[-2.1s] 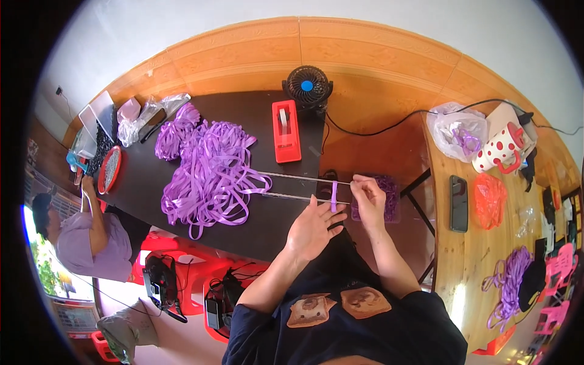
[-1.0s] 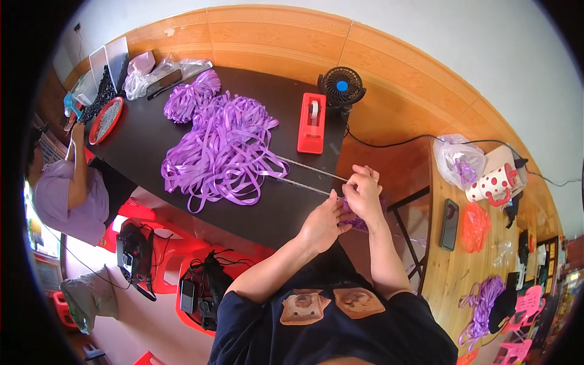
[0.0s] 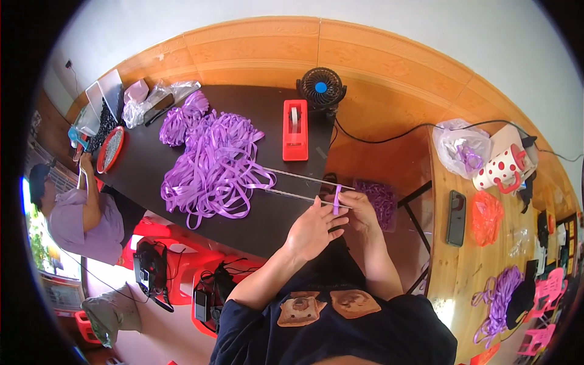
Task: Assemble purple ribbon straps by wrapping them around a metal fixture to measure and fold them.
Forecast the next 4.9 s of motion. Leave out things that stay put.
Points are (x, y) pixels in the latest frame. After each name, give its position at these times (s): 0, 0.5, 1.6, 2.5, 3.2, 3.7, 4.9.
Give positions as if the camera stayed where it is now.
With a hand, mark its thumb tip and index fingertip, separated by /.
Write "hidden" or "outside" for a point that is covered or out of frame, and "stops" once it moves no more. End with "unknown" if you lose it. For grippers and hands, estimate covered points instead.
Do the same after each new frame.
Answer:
purple ribbon strap: hidden hidden hidden (295, 195) (355, 230) (355, 241) (346, 243)
left hand: (316, 198)/(343, 206) (317, 209)/(339, 213) (256, 218)/(253, 216) (229, 191)/(231, 176) (293, 199)/(301, 176) (351, 243)/(356, 250) (344, 245)/(353, 247)
right hand: (339, 196)/(335, 196) (339, 187)/(330, 173) (394, 202)/(395, 196) (364, 200)/(356, 203) (372, 225)/(367, 223) (386, 215)/(385, 205) (366, 228)/(364, 221)

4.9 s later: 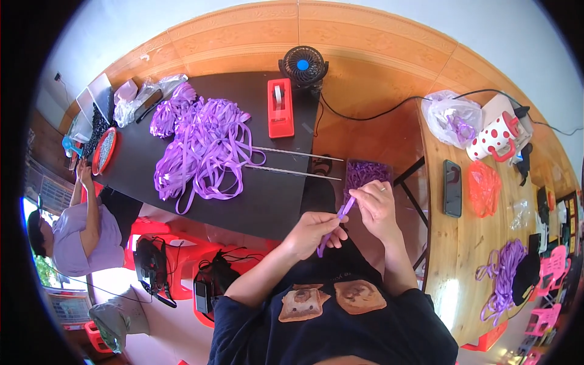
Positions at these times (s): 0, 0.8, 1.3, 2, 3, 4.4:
purple ribbon strap: (339, 217) (329, 171) (328, 178) (321, 209) (318, 215) (320, 204)
left hand: (337, 220)/(346, 221) (326, 184)/(331, 179) (326, 188)/(332, 184) (319, 249)/(324, 246) (310, 253)/(311, 246) (314, 230)/(316, 228)
right hand: (358, 200)/(354, 193) (336, 155)/(330, 149) (327, 168)/(324, 164) (319, 223)/(317, 221) (310, 267)/(312, 267) (343, 222)/(339, 210)

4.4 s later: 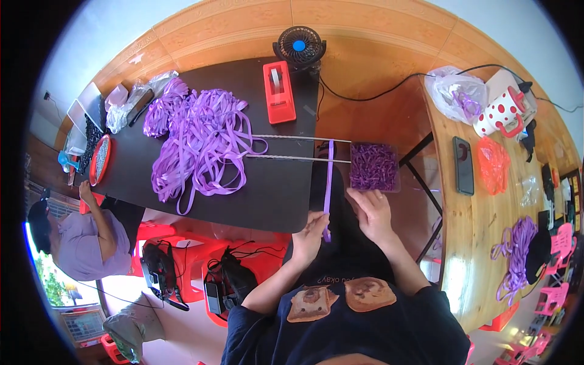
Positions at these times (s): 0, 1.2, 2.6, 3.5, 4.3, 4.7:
purple ribbon strap: (328, 190) (329, 194) (332, 138) (331, 172) stops
left hand: (325, 218)/(326, 215) (325, 224)/(326, 224) (332, 161)/(325, 146) (332, 187)/(339, 186) (332, 195)/(336, 191) (331, 211)/(333, 211)
right hand: (354, 207)/(349, 194) (328, 201)/(326, 186) (329, 123)/(329, 129) (350, 203)/(346, 196) (334, 220)/(332, 223) (331, 223)/(331, 225)

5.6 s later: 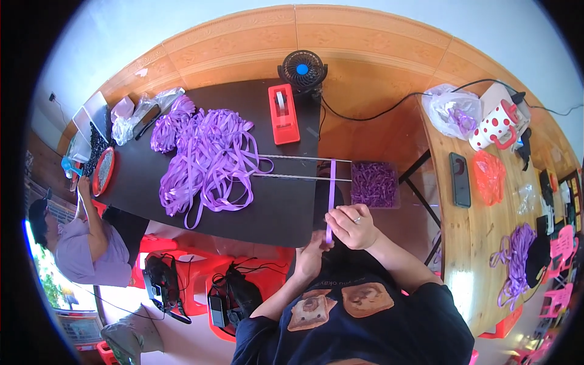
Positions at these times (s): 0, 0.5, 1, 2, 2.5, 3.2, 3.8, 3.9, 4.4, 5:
purple ribbon strap: (331, 196) (335, 165) (335, 170) (330, 172) (330, 173) stops
left hand: (319, 236)/(325, 233) (339, 209)/(341, 202) (334, 174)/(324, 161) (328, 184)/(334, 179) (309, 179)/(332, 180) (304, 173)/(337, 180) (307, 172)/(343, 181) (307, 173)/(342, 180) (309, 172)/(343, 179) (307, 172)/(345, 176)
right hand: (334, 226)/(331, 218) (339, 150)/(341, 152) (335, 163)/(333, 163) (333, 190)/(329, 193) (330, 187)/(326, 194) (363, 186)/(360, 187) (288, 115)/(293, 122) (285, 117)/(289, 123) (281, 113)/(284, 115) (291, 138)/(296, 141)

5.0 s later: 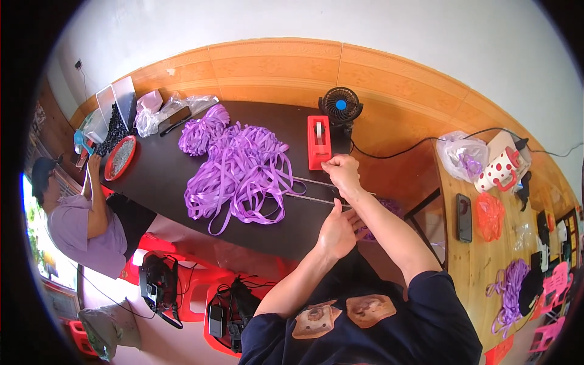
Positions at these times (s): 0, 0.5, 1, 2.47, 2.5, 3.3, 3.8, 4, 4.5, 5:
right hand: (320, 166)/(324, 169) (367, 180)/(368, 186) (362, 202)/(368, 205) (356, 202)/(369, 204) (356, 202)/(369, 204) (381, 186)/(376, 193) (373, 185)/(354, 183) (377, 192)/(366, 184) (364, 207)/(363, 188) (349, 206)/(344, 187)

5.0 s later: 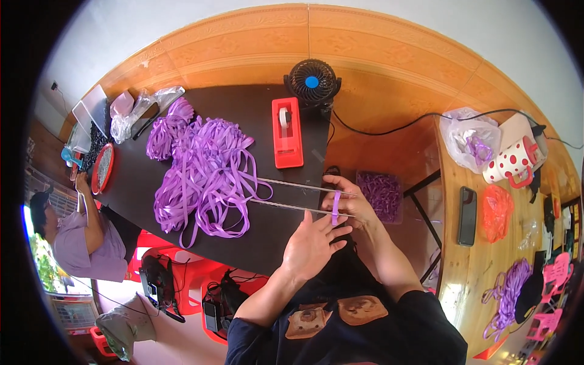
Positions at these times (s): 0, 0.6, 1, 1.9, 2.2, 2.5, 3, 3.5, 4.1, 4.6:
purple ribbon strap: hidden hidden hidden hidden hidden hidden hidden hidden (226, 207) (188, 164)
left hand: (304, 211)/(342, 214) (304, 209)/(342, 213) (306, 208)/(343, 212) (308, 208)/(342, 212) (305, 209)/(342, 214) (303, 210)/(341, 214) (303, 211)/(342, 215) (328, 236)/(352, 233) (252, 217)/(248, 212) (188, 134)/(200, 135)
right hand: (329, 204)/(325, 180) (331, 202)/(331, 179) (333, 191)/(335, 188) (331, 198)/(334, 200) (341, 204)/(338, 202) (353, 210)/(338, 180) (334, 200)/(327, 176) (341, 191)/(329, 175) (400, 188)/(404, 181) (375, 209)/(373, 198)

